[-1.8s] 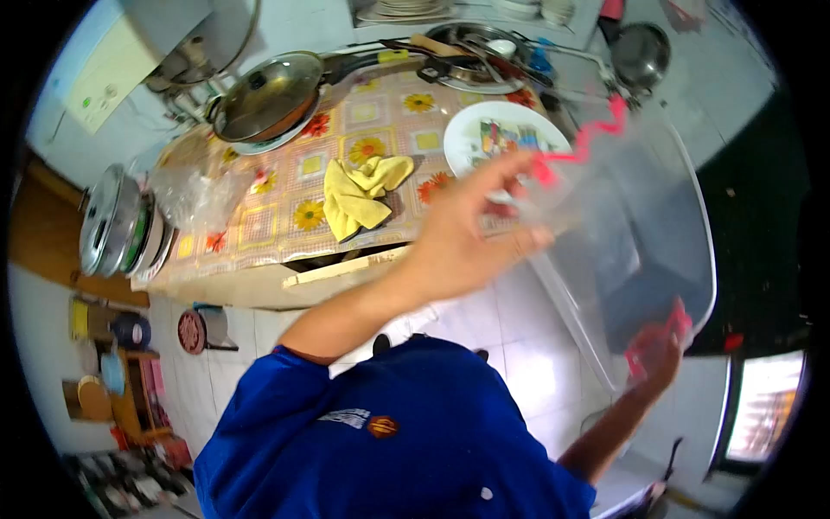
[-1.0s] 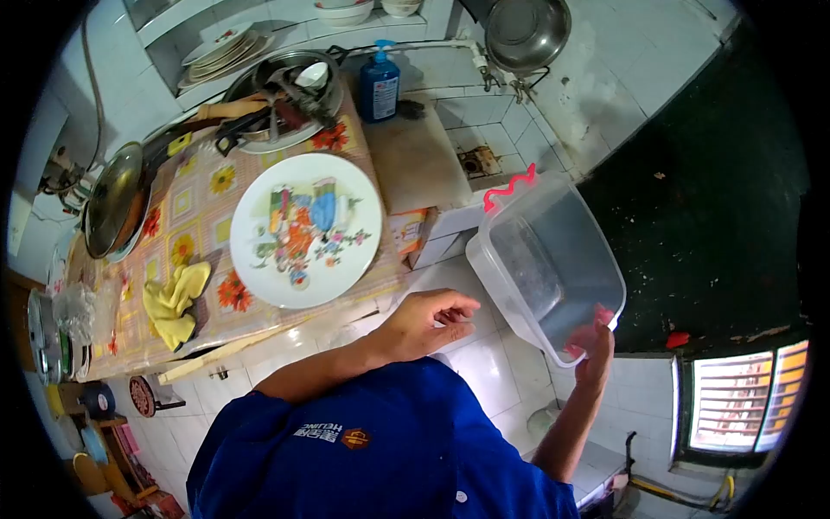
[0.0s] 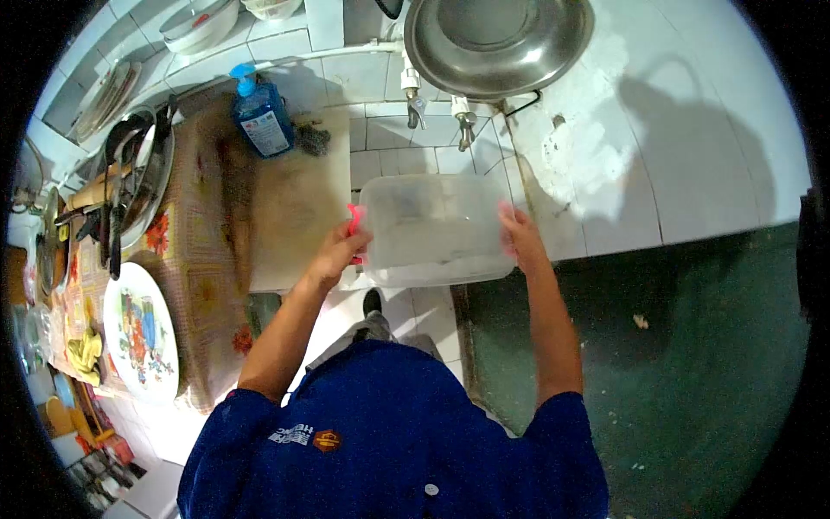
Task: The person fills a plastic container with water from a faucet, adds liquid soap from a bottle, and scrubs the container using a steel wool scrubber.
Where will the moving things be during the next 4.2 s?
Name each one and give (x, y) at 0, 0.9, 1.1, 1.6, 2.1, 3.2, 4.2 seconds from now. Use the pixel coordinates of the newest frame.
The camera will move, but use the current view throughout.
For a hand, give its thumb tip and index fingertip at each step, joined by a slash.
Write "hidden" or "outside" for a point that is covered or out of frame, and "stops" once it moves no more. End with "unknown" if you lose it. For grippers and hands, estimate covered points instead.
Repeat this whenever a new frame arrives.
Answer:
clear plastic container with pink handles: (434, 230) (428, 206) (422, 210) (417, 201) (417, 198) (425, 206) (418, 199)
steel wool scrubber: (313, 139) (313, 139) (313, 139) (313, 139) (313, 139) (313, 139) (437, 196)
left hand: (371, 235)/(368, 234) (383, 212)/(374, 211) (375, 217)/(367, 216) (376, 207)/(356, 200) (377, 207)/(354, 188) (383, 216)/(370, 210) (388, 215)/(368, 208)
right hand: (500, 218)/(497, 211) (471, 188)/(471, 189) (481, 161)/(481, 160) (464, 137)/(466, 134) (477, 139)/(475, 135) (463, 157)/(463, 145) (433, 204)/(436, 187)

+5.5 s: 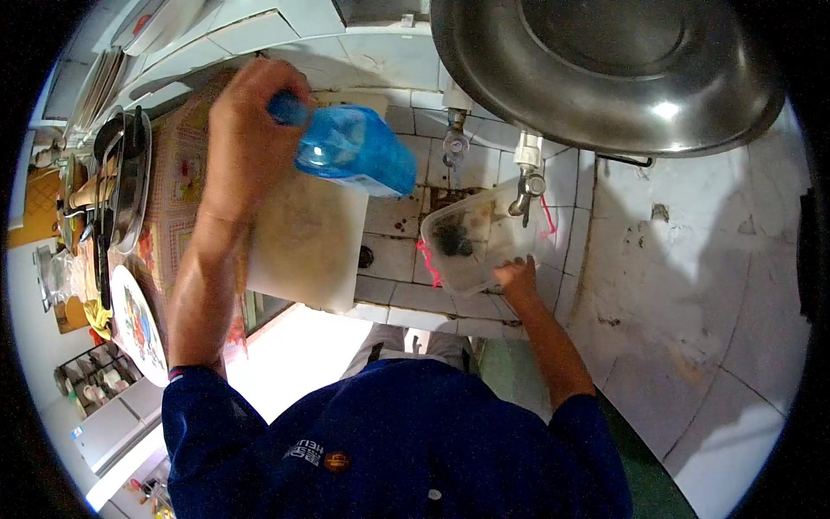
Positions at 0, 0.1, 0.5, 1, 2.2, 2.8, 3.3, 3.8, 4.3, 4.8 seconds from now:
blue liquid soap pump bottle: (353, 151) (378, 161) (415, 191) (427, 193) stops
left hand: (299, 107)/(298, 91) (332, 131)/(345, 116) (401, 185)/(413, 172) (436, 198)/(431, 185) (432, 162)/(426, 162) (432, 165)/(425, 162) (432, 164)/(424, 159) (433, 164)/(423, 156) (436, 161)/(426, 159) (412, 199)/(426, 188)
right hand: (503, 277)/(499, 274) (508, 276)/(505, 272) (489, 250)/(483, 242) (500, 217)/(489, 223) (477, 217)/(463, 218) (482, 210)/(466, 211) (486, 212)/(469, 214) (489, 212)/(474, 214) (489, 214)/(476, 216) (456, 254)/(459, 229)

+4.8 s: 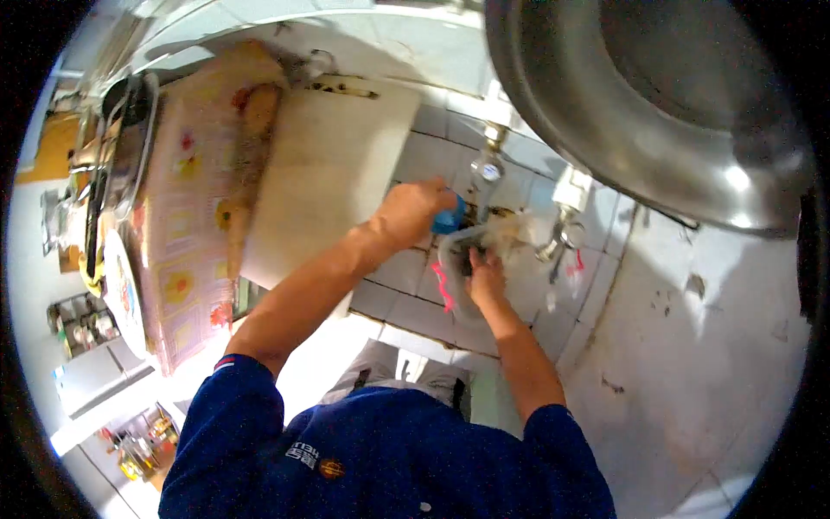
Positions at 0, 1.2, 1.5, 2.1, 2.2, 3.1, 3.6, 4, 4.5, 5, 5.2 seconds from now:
clear plastic container with pink handles: (503, 269) (503, 269) (503, 269) (512, 280) (512, 283) (498, 277) (500, 281) (468, 295) (399, 291) (308, 270) (300, 259)
blue liquid soap pump bottle: (446, 213) (264, 111) (281, 102) stops
steel wool scrubber: (469, 258) (465, 264) (491, 255) (471, 254) (449, 242) (452, 263) (458, 249) (430, 279) (336, 310) (302, 262) (303, 264)
left hand: (429, 215)/(447, 205) (205, 98)/(213, 71) (231, 83)/(234, 59) (454, 280)/(441, 249) (450, 277)/(441, 251) (439, 262)/(434, 246) (441, 275)/(441, 262) (393, 281)/(389, 272) (304, 289)/(303, 288) (225, 273)/(230, 263) (220, 259)/(223, 242)
right hand: (468, 277)/(476, 251) (470, 269)/(473, 259) (489, 255)/(494, 253) (471, 265)/(483, 244) (457, 260)/(461, 234) (455, 272)/(454, 260) (458, 261)/(470, 233) (443, 286)/(457, 252) (367, 298)/(383, 259) (344, 259)/(343, 236) (327, 259)/(329, 234)

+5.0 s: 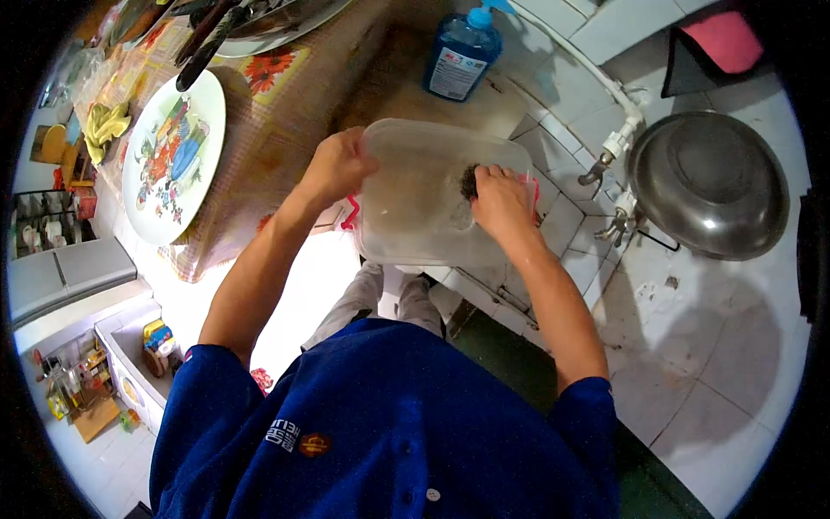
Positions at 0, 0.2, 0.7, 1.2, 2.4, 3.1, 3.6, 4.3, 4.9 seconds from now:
steel wool scrubber: (471, 183) (439, 191) (402, 192) (412, 129) (500, 139) (393, 124) (373, 128) (401, 122) (516, 153)
left hand: (374, 165)/(374, 159) (352, 152)/(358, 138) (360, 150)/(367, 131) (356, 152)/(365, 130) (362, 152)/(369, 131) (361, 152)/(372, 128) (364, 156)/(372, 133) (362, 165)/(372, 129) (368, 152)/(362, 132)
right hand: (479, 197)/(483, 178) (438, 195)/(444, 176) (405, 206)/(401, 188) (419, 149)/(421, 114) (490, 154)/(511, 138) (394, 141)/(403, 111) (387, 144)/(383, 111) (408, 139)/(406, 109) (511, 156)/(525, 136)

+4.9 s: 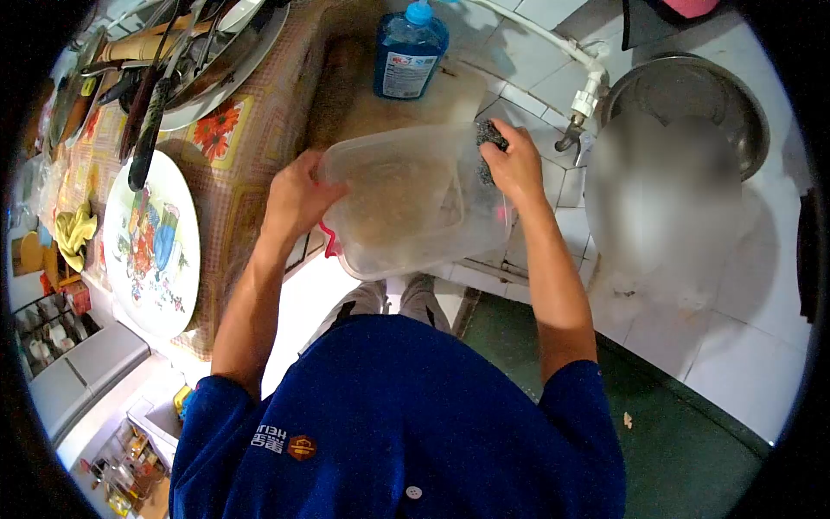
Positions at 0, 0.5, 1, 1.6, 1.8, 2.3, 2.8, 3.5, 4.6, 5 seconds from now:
steel wool scrubber: (489, 140) (434, 114) (405, 125) (411, 200) (401, 186) (426, 109) (411, 115) (413, 108) (392, 123) (393, 120)
left hand: (343, 185)/(330, 164) (366, 172)/(354, 163) (362, 175)/(356, 166) (361, 177)/(353, 171) (352, 178)/(348, 174) (353, 184)/(350, 177) (359, 184)/(353, 176) stops
right hand: (485, 145)/(493, 120) (436, 125)/(437, 102) (416, 135)/(415, 109) (419, 207)/(420, 197) (411, 197)/(410, 182) (431, 123)/(439, 105) (413, 123)/(419, 105) (414, 126)/(415, 104) (398, 141)/(392, 122) (395, 143)/(388, 123)

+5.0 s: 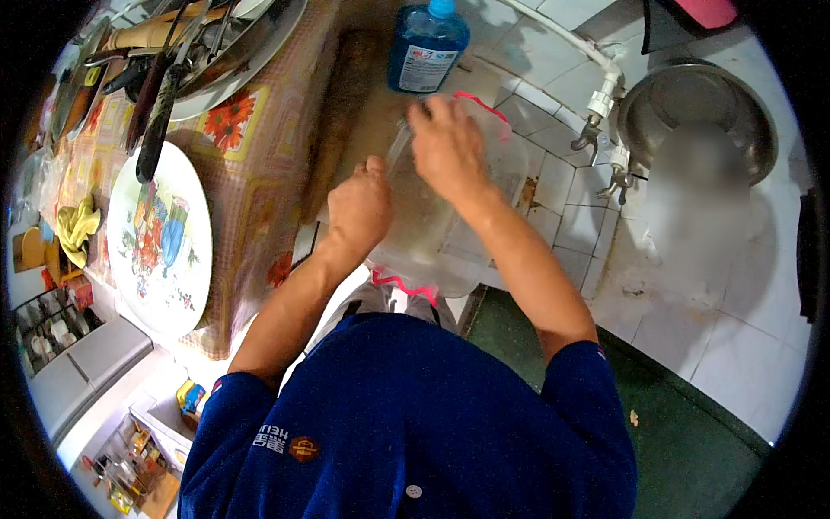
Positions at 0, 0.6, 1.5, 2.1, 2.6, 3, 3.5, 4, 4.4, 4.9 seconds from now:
clear plastic container with pink handles: (444, 197) (439, 197) (429, 201) (433, 199) (432, 198) (434, 199) (434, 199) (433, 199) (434, 199) (413, 190)
steel wool scrubber: (415, 114) (407, 129) (414, 110) (407, 104) (428, 157) (409, 119) (369, 159) (374, 198) (377, 204) (412, 181)
left hand: (377, 185)/(373, 176) (372, 195)/(365, 175) (376, 160)/(370, 123) (378, 163)/(372, 124) (379, 165)/(375, 133) (383, 161)/(375, 131) (377, 197)/(381, 136) (335, 153)/(375, 146) (337, 150)/(375, 142) (350, 180)/(339, 155)
right hand: (416, 137)/(410, 117) (413, 155)/(402, 130) (413, 121)/(423, 104) (408, 114)/(413, 92) (425, 172)/(423, 155) (407, 124)/(413, 101) (389, 166)/(372, 147) (388, 203)/(368, 186) (392, 208)/(370, 189) (411, 190)/(405, 162)

